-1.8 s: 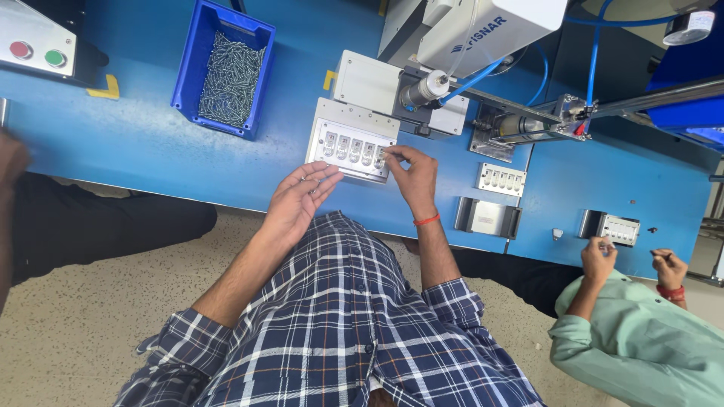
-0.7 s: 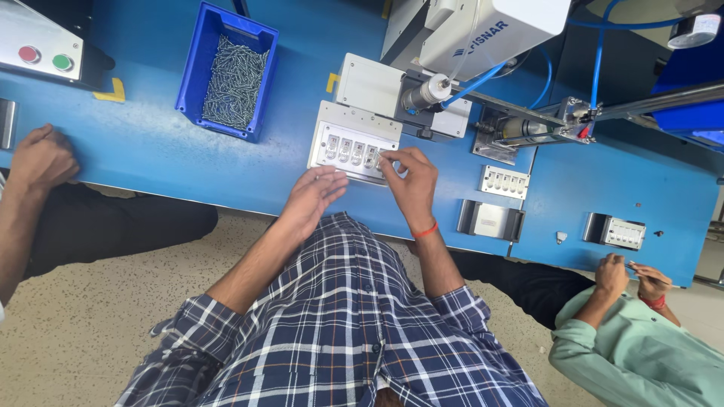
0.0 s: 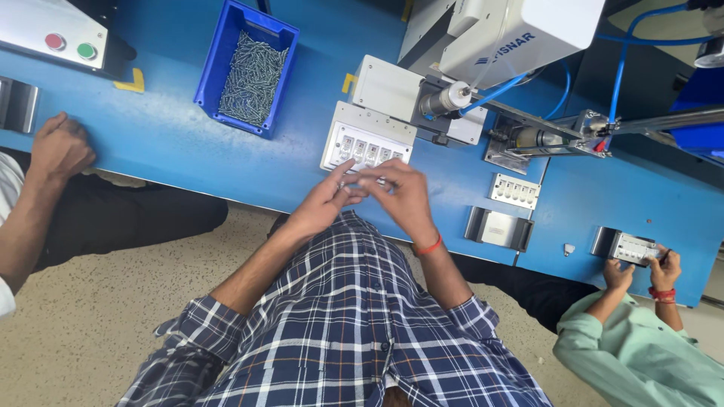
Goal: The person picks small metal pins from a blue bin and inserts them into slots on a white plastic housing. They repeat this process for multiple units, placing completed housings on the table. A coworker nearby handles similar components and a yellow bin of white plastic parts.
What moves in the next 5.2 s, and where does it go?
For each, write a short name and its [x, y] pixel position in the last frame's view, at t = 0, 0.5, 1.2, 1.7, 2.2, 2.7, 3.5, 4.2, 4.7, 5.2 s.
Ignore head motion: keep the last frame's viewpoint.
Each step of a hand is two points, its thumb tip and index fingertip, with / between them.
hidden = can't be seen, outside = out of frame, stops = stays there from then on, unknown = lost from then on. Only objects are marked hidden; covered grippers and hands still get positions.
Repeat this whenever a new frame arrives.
white five-slot tray: [370, 153] [370, 153] [370, 153] [370, 153] [370, 153] [370, 153] [370, 153] [370, 153] [370, 149] [319, 136]
handful of small metal pins: [345, 187] [353, 190] [327, 181] [324, 177] [320, 172] [334, 178] hidden hidden hidden hidden
left hand: [349, 187]/[355, 161] [362, 195]/[368, 159] [338, 182]/[342, 154] [348, 193]/[347, 140] [329, 168]/[334, 141] [339, 177]/[332, 138] [341, 178]/[315, 129] [334, 184]/[312, 144] [340, 183]/[322, 153] [326, 152]/[323, 136]
right hand: [365, 183]/[364, 169] [364, 192]/[362, 183] [378, 157]/[381, 151] [349, 189]/[348, 180] [376, 156]/[379, 149] [360, 165]/[361, 152] [367, 151]/[368, 144] [370, 147]/[371, 139] [371, 170]/[382, 126] [325, 168]/[327, 110]

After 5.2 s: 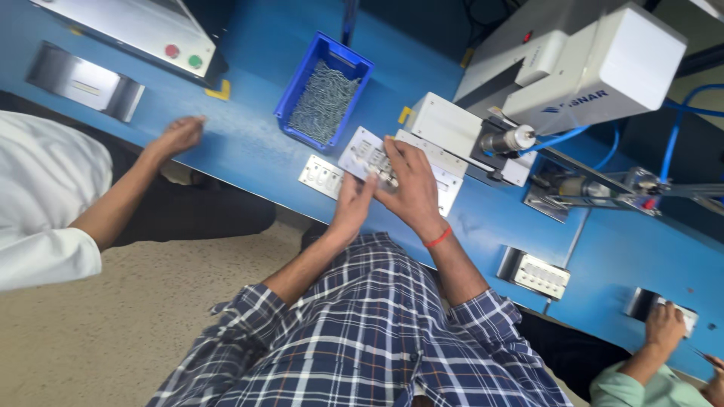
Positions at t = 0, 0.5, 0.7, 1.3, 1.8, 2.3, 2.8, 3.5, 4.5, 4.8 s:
white five-slot tray: [374, 161] [311, 111] [317, 102] [71, 77] stops
white five-slot tray: [326, 179] [326, 179] [330, 181] [426, 209] [536, 231] stops
white five-slot tray: [541, 277] [541, 277] [541, 277] [541, 277] [530, 277] [479, 222] [414, 181] stops
left hand: [373, 176]/[371, 162] [303, 107]/[306, 101] [309, 94]/[310, 87] [304, 120]/[295, 118] [325, 191]/[319, 179] [366, 202]/[353, 162] [368, 214]/[364, 170] [360, 216]/[354, 176] [327, 117]/[328, 93] [329, 98]/[324, 93]
right hand: [372, 189]/[385, 139] [353, 239]/[341, 227] [348, 223]/[339, 200] [425, 224]/[433, 207] [508, 290]/[521, 253] [459, 240]/[474, 204] [389, 203]/[405, 160] [514, 121]/[528, 105] [417, 239]/[446, 215] [419, 237]/[449, 216]

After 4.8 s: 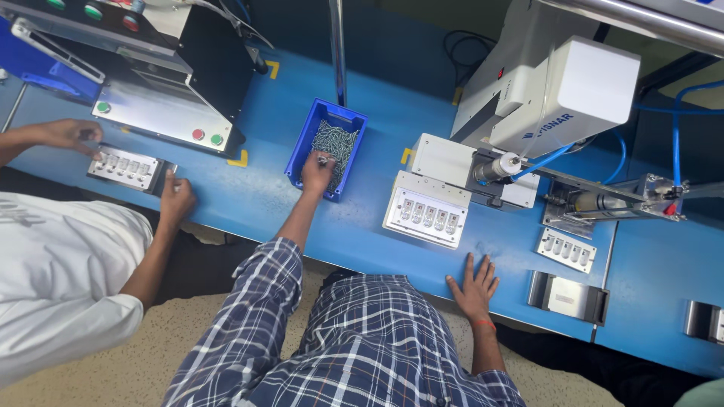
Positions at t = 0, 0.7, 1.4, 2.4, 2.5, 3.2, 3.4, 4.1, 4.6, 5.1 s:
handful of small metal pins: [324, 161] [329, 169] [339, 189] [449, 276] [451, 273] [423, 264] [415, 261] [361, 258] [379, 247] [393, 251]
left hand: [338, 151]/[333, 147] [329, 150]/[341, 148] [332, 178]/[346, 170] [436, 267]/[454, 252] [436, 270]/[451, 256] [416, 253]/[435, 241] [406, 246]/[428, 239] [368, 256]/[374, 245] [382, 252]/[387, 234] [401, 257]/[405, 238]
right hand: [443, 271]/[471, 245] [445, 274]/[473, 246] [441, 277]/[462, 255] [462, 280]/[464, 261] [457, 279]/[460, 260] [430, 263]/[430, 253] [421, 259]/[422, 249] [372, 258]/[365, 254] [392, 257]/[390, 237] [413, 259]/[412, 249]

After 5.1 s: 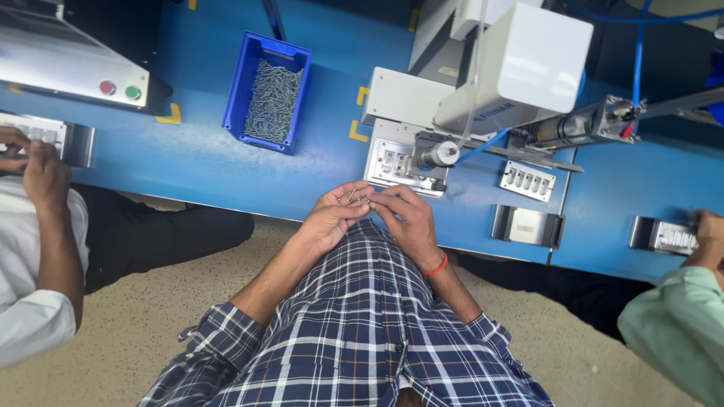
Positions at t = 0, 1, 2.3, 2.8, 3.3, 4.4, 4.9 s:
handful of small metal pins: [354, 199] [373, 205] [378, 198] [380, 195] [380, 199] [374, 191] [364, 186]
left hand: [363, 204]/[366, 185] [374, 204]/[383, 204] [385, 198]/[391, 199] [381, 193]/[387, 192] [381, 197]/[385, 197] [380, 189]/[388, 184] [372, 184]/[378, 177]
right hand: [374, 206]/[372, 195] [389, 212]/[386, 205] [395, 203]/[400, 193] [429, 200]/[431, 194] [459, 177]/[464, 172] [402, 195]/[403, 188] [406, 169]/[409, 164]

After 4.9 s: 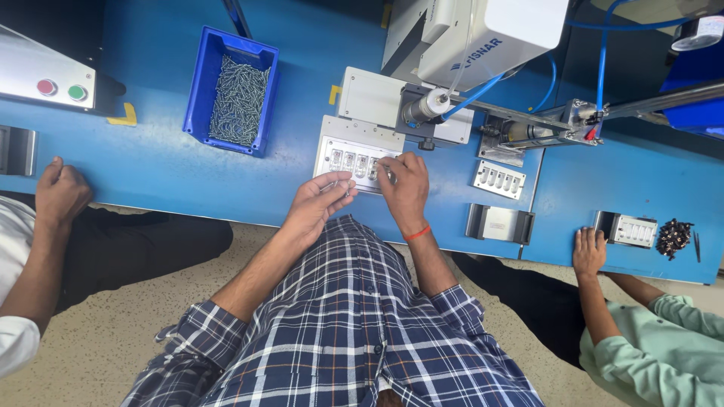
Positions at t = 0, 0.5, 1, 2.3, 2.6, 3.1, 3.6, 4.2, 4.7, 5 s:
handful of small metal pins: [337, 187] [334, 184] [337, 184] [340, 186] [325, 175] [324, 178] [331, 181] [318, 188] [328, 187] hidden
left hand: [345, 184]/[351, 177] [340, 182]/[348, 174] [341, 183]/[350, 175] [343, 186]/[348, 170] [332, 176]/[336, 162] [336, 177]/[340, 168] [337, 177]/[345, 171] [316, 180]/[330, 170] [327, 177]/[340, 165] [312, 174]/[326, 166]
right hand: [379, 169]/[381, 163] [380, 170]/[381, 163] [379, 170]/[380, 164] [360, 196]/[362, 187] [371, 172]/[374, 164] [368, 179]/[365, 165] [360, 185]/[363, 174] [352, 163]/[353, 155] [333, 189]/[332, 178] [348, 169]/[351, 160]

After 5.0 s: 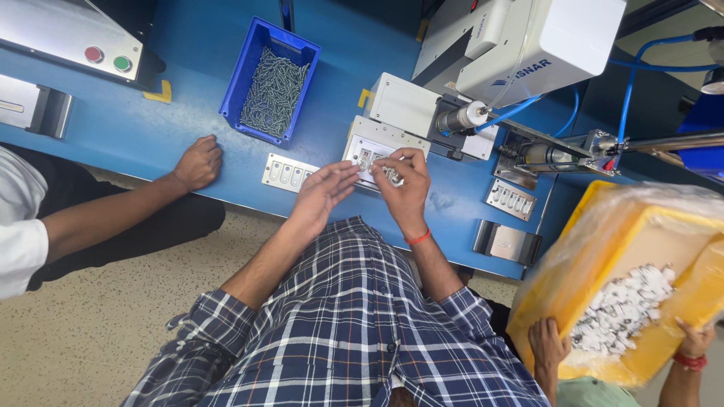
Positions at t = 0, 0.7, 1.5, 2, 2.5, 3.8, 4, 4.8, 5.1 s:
white five-slot tray: [294, 175] [294, 175] [294, 175] [294, 175] [293, 179] [487, 194] stops
white five-slot tray: [386, 163] [380, 165] [284, 139] [261, 94] [256, 95] hidden hidden hidden hidden
left hand: [337, 172]/[350, 165] [294, 127]/[278, 106] [280, 137]/[276, 122] [247, 84]/[248, 81] [278, 179]/[256, 159] [309, 186]/[313, 176] [303, 177]/[311, 184] [306, 174]/[306, 194] [291, 162]/[294, 191]
right hand: [374, 170]/[378, 162] [370, 175]/[386, 148] [301, 188]/[298, 138] [335, 225]/[326, 212] [329, 219]/[314, 187] [496, 195]/[492, 204] [429, 208]/[429, 217] [425, 209]/[412, 220] [425, 204]/[409, 219]

